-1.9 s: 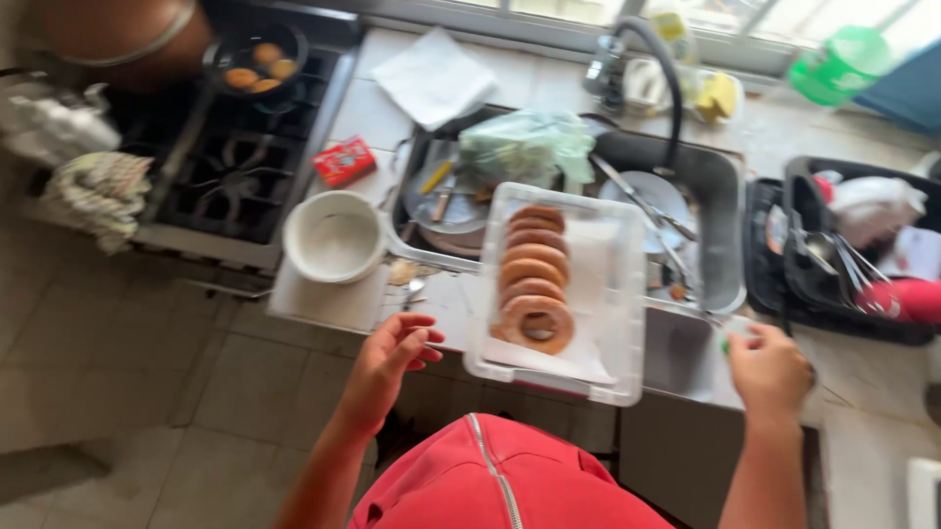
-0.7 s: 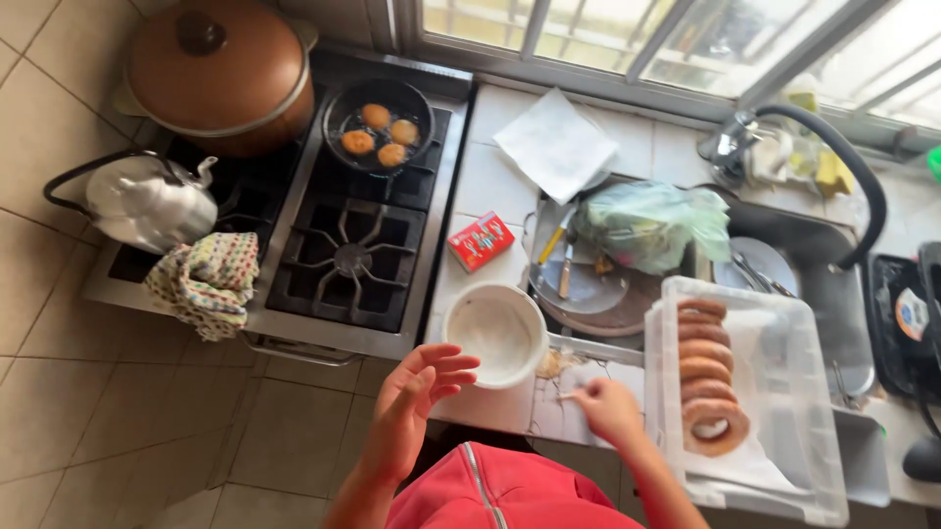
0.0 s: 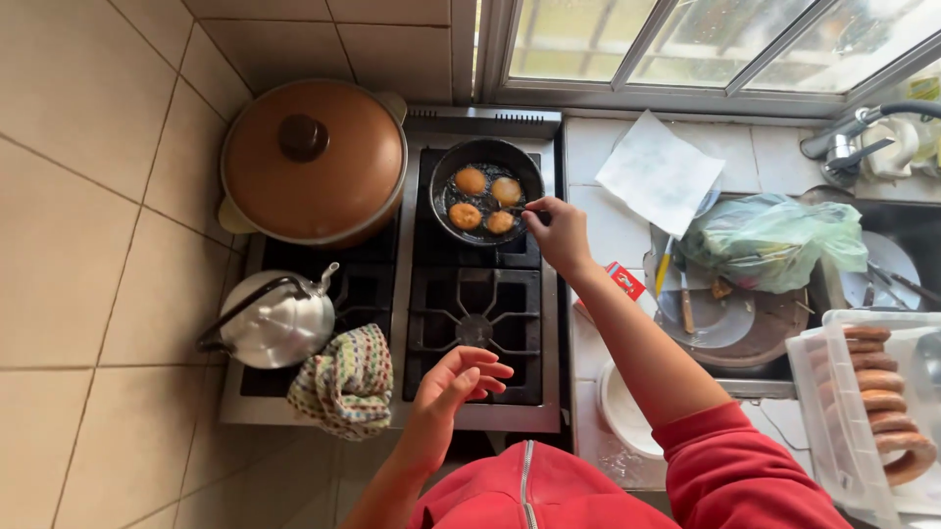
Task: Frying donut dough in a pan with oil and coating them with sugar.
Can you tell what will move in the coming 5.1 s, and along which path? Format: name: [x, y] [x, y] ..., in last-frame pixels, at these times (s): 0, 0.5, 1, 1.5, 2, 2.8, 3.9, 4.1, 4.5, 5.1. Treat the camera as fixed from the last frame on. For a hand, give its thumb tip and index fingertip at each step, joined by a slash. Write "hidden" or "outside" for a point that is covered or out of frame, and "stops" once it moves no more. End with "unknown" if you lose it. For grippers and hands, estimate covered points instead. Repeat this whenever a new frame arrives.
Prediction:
metal fork with black handle: [518, 210] [512, 205] [509, 211] [504, 221] [508, 226] [514, 219] [497, 219] [502, 212] [595, 195] [674, 187]
fried dough ball: [465, 216] [465, 216] [465, 216] [465, 216] [465, 216] [465, 216] [453, 198] [460, 189] [556, 157] [643, 165]
fried dough ball: [500, 222] [500, 222] [505, 211] [506, 203] [487, 211] stops
left hand: [474, 367]/[495, 359] [456, 337]/[478, 331] [463, 314]/[484, 311] [459, 307]/[481, 305] [454, 303]/[476, 301] [455, 304]/[477, 302] [450, 307]/[472, 304] [452, 307]/[473, 303] [456, 304]/[477, 303] [465, 305]/[485, 304]
right hand: [526, 210]/[528, 205] [538, 209]/[538, 208] [530, 215]/[531, 213] [512, 209]/[512, 211] [525, 219]/[521, 222] [529, 219]/[528, 218] [522, 217]/[517, 217] [530, 216]/[525, 213] [622, 208]/[617, 206] [694, 196]/[691, 198]

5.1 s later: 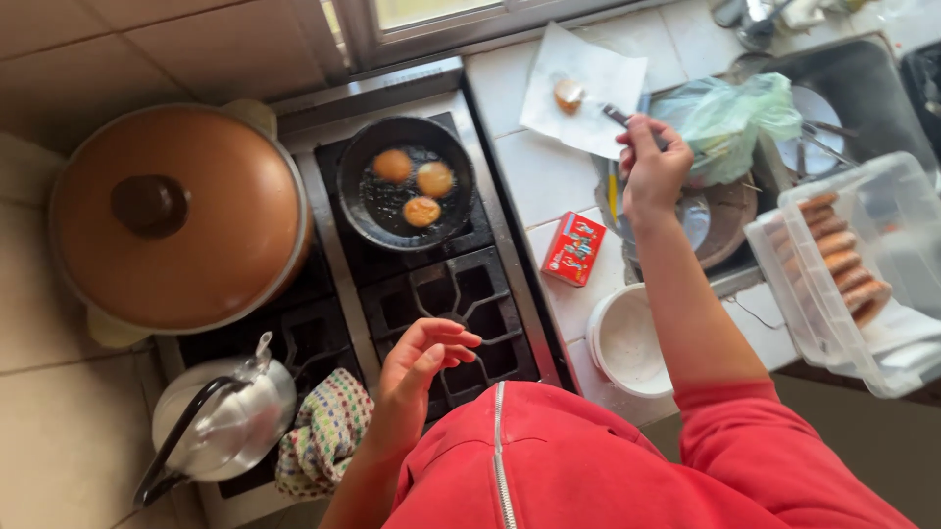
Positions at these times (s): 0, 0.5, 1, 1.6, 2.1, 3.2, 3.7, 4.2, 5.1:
metal fork with black handle: [607, 110] [462, 199] [471, 190] [462, 193] [466, 189] [611, 124] [611, 103] [444, 206] [436, 206]
fried dough ball: [435, 179] [435, 179] [415, 183] [409, 195] [411, 182] [571, 94] [602, 89] stops
fried dough ball: [391, 166] [391, 166] [391, 166] [391, 166] [391, 166] [391, 166] [391, 166] [391, 166] [371, 220]
left hand: [437, 347]/[458, 332] [434, 355]/[455, 337] [435, 356]/[455, 339] [434, 356]/[455, 338] [432, 356]/[454, 338] [451, 348]/[471, 333] [459, 345]/[477, 330] [451, 359]/[471, 342] [444, 358]/[464, 340]
right hand: [635, 120]/[631, 122] [466, 187]/[473, 194] [484, 181]/[487, 184] [479, 188]/[475, 186] [498, 182]/[490, 182] [642, 134]/[634, 136] [637, 112]/[629, 109] [452, 201]/[446, 198] [461, 191]/[453, 194]

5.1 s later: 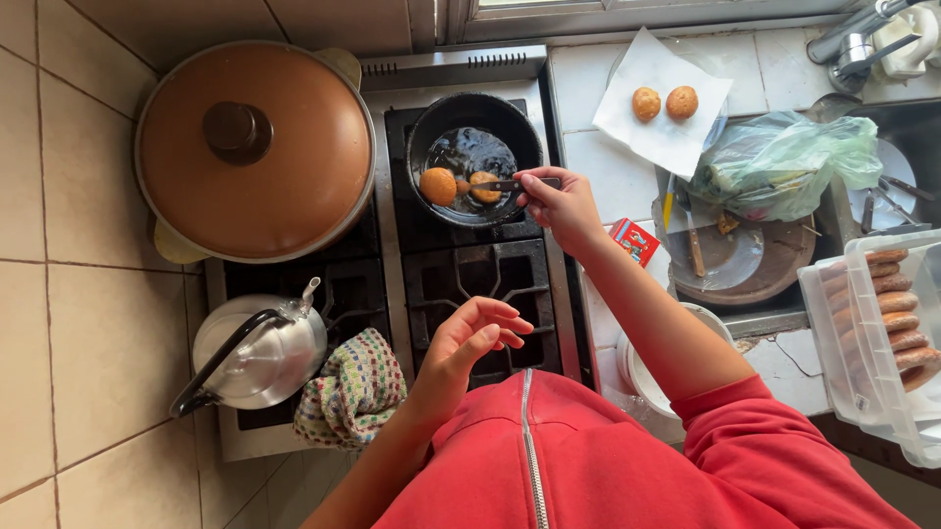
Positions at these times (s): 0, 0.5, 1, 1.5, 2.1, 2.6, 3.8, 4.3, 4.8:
metal fork with black handle: [498, 185] [522, 168] [692, 161] [712, 135] [514, 190] [521, 169] [500, 191] [510, 176] [578, 143]
fried dough ball: [437, 185] [463, 155] [651, 129] [666, 135] stops
fried dough ball: [485, 187] [485, 187] [485, 187] [485, 187] [464, 196] [453, 155] [449, 191] [450, 164] [520, 118]
left hand: [493, 328]/[512, 317] [494, 328]/[513, 318] [503, 325]/[523, 316] [516, 325]/[533, 315] [502, 332]/[521, 321] stops
right hand: [527, 175]/[517, 177] [568, 164]/[553, 165] [730, 166]/[719, 166] [751, 140]/[744, 143] [534, 182]/[529, 183] [521, 163]/[519, 164] [526, 183]/[519, 184] [550, 173]/[537, 174] [620, 152]/[607, 151]

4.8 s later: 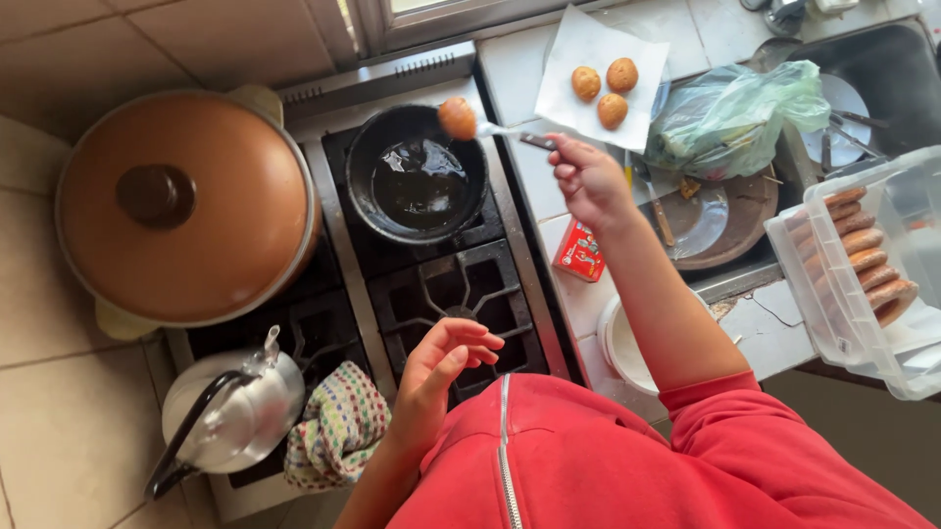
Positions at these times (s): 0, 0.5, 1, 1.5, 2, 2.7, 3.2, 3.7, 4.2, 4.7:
metal fork with black handle: [519, 135] [607, 130] [741, 272] [720, 360] hidden hidden hidden hidden hidden hidden
fried dough ball: [457, 119] [542, 85] stops
left hand: [461, 349]/[481, 333] [478, 341]/[497, 326] [551, 384]/[569, 370] [743, 482]/[749, 469] outside outside outside outside outside outside
right hand: [562, 138]/[549, 139] [645, 136]/[639, 140] [742, 306]/[743, 293] [714, 392]/[711, 401] outside outside outside outside outside outside

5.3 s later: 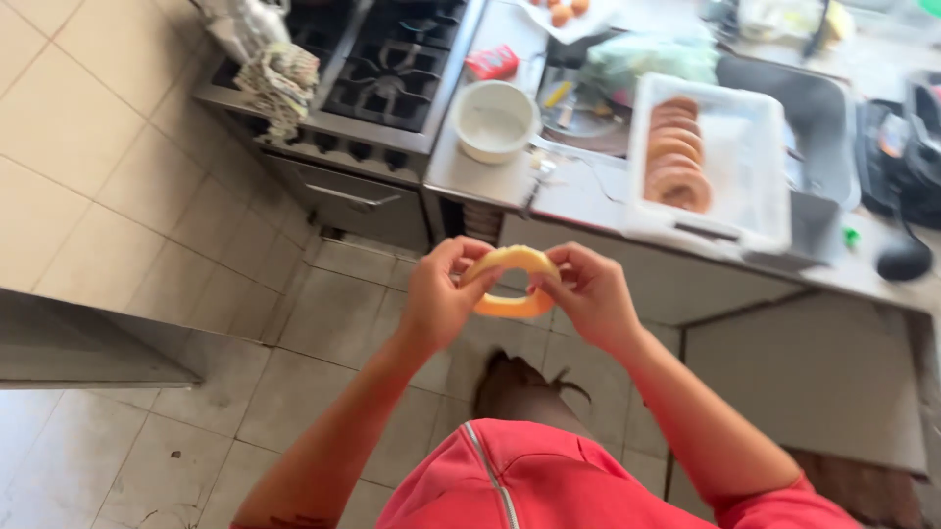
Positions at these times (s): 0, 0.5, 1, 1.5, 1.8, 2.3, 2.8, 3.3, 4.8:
metal fork with black handle: [538, 182] [538, 182] [538, 182] [538, 182] [538, 182] [538, 182] [545, 175] [590, 19] [580, 37]
raw dough ring: [513, 282] outside outside [421, 4] stops
left hand: [501, 268]/[493, 255] outside outside outside outside outside [408, 8]/[413, 1] [445, 15]/[449, 15] outside
right hand: [540, 273]/[537, 264] outside outside outside outside [563, 98]/[563, 115] [539, 189]/[547, 197] [595, 36]/[602, 37] [583, 60]/[588, 58]

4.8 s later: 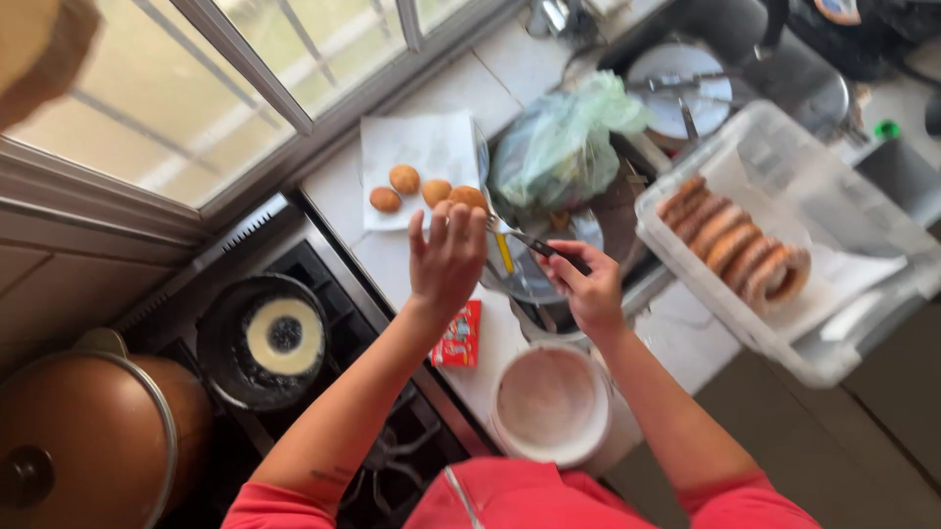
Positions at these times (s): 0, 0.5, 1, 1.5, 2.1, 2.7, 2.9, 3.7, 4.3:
metal fork with black handle: [529, 242] [599, 421] [554, 261] [483, 200] [688, 355] [500, 231] [459, 200] [578, 348] [612, 349]
fried dough ball: [404, 179] [404, 179] [404, 179] [404, 179] [404, 179] [404, 179] [404, 179] [515, 322] [540, 372]
fried dough ball: [466, 198] [540, 389] [521, 408] stops
fried dough ball: [437, 193] [437, 193] [437, 193] [440, 192] [570, 391] [569, 407] stops
left hand: [468, 221]/[470, 213] [556, 418]/[545, 400] [435, 258]/[422, 249] [435, 213]/[430, 184] [562, 414]/[565, 362] [452, 276]/[432, 248] [420, 220]/[402, 198] [523, 335]/[500, 308] [460, 329]/[452, 321]
right hand: [555, 258]/[550, 244] [634, 448]/[628, 429] [572, 273]/[574, 260] [501, 208]/[501, 197] [710, 376]/[711, 361] [522, 243]/[523, 230] [479, 209]/[480, 200] [601, 366]/[598, 352] [639, 372]/[642, 357]

